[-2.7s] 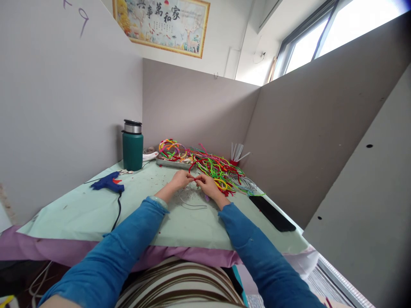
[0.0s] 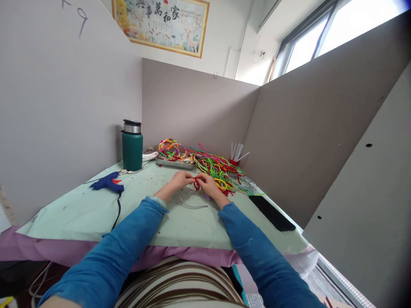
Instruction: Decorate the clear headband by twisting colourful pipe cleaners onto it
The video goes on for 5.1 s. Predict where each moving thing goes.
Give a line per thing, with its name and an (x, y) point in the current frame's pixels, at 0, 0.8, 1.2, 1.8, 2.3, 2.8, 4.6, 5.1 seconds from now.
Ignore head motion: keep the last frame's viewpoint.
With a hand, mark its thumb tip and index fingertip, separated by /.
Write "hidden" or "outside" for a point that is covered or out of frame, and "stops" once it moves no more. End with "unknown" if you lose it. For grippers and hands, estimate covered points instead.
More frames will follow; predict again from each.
red pipe cleaner: (196, 182) (196, 178) (189, 175) (189, 172) stops
right hand: (197, 180)/(195, 180) (196, 180)/(195, 181) (196, 181)/(194, 181) (194, 182)/(192, 183) (249, 193)/(258, 191) (256, 205)/(267, 202) (189, 180)/(189, 182) (189, 180)/(189, 182)

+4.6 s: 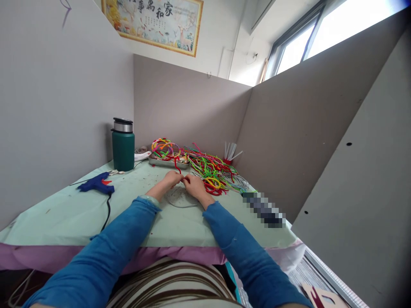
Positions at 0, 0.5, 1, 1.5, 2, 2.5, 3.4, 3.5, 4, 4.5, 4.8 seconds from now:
red pipe cleaner: (179, 170) (180, 170) (179, 170) (179, 171) (180, 171) (180, 171) (184, 170) (185, 170) (180, 171) (185, 178) (185, 179)

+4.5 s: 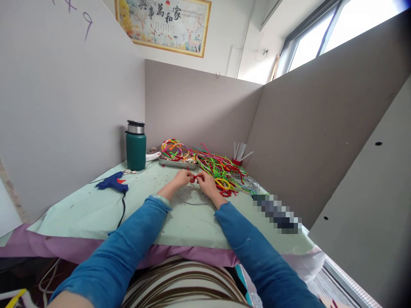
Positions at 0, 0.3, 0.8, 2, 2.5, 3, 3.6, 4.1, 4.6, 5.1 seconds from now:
red pipe cleaner: (194, 178) (194, 179) (192, 179) (193, 175) (192, 172) stops
left hand: (194, 178)/(194, 182) (198, 176)/(194, 181) (198, 174)/(193, 180) (194, 176)/(192, 174) (193, 174)/(196, 171) (192, 173)/(194, 170) (191, 173)/(196, 173) (192, 173)/(196, 172) stops

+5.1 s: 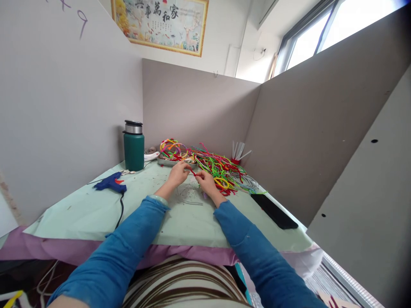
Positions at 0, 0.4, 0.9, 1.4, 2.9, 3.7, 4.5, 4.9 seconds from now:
red pipe cleaner: (189, 169) (190, 166) (189, 171) (194, 175) (188, 181) (182, 167) stops
left hand: (188, 172)/(191, 170) (192, 175)/(196, 175) (193, 175)/(194, 176) (196, 175)/(191, 180) (195, 175)/(194, 173) (196, 173)/(191, 178) stops

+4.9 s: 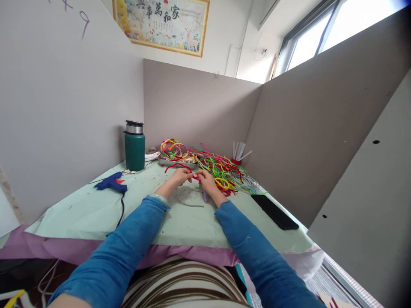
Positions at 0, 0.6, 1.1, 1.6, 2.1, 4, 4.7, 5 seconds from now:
red pipe cleaner: (183, 167) (186, 166) (193, 176) (192, 180) (193, 189) (190, 178) (195, 175) (194, 176)

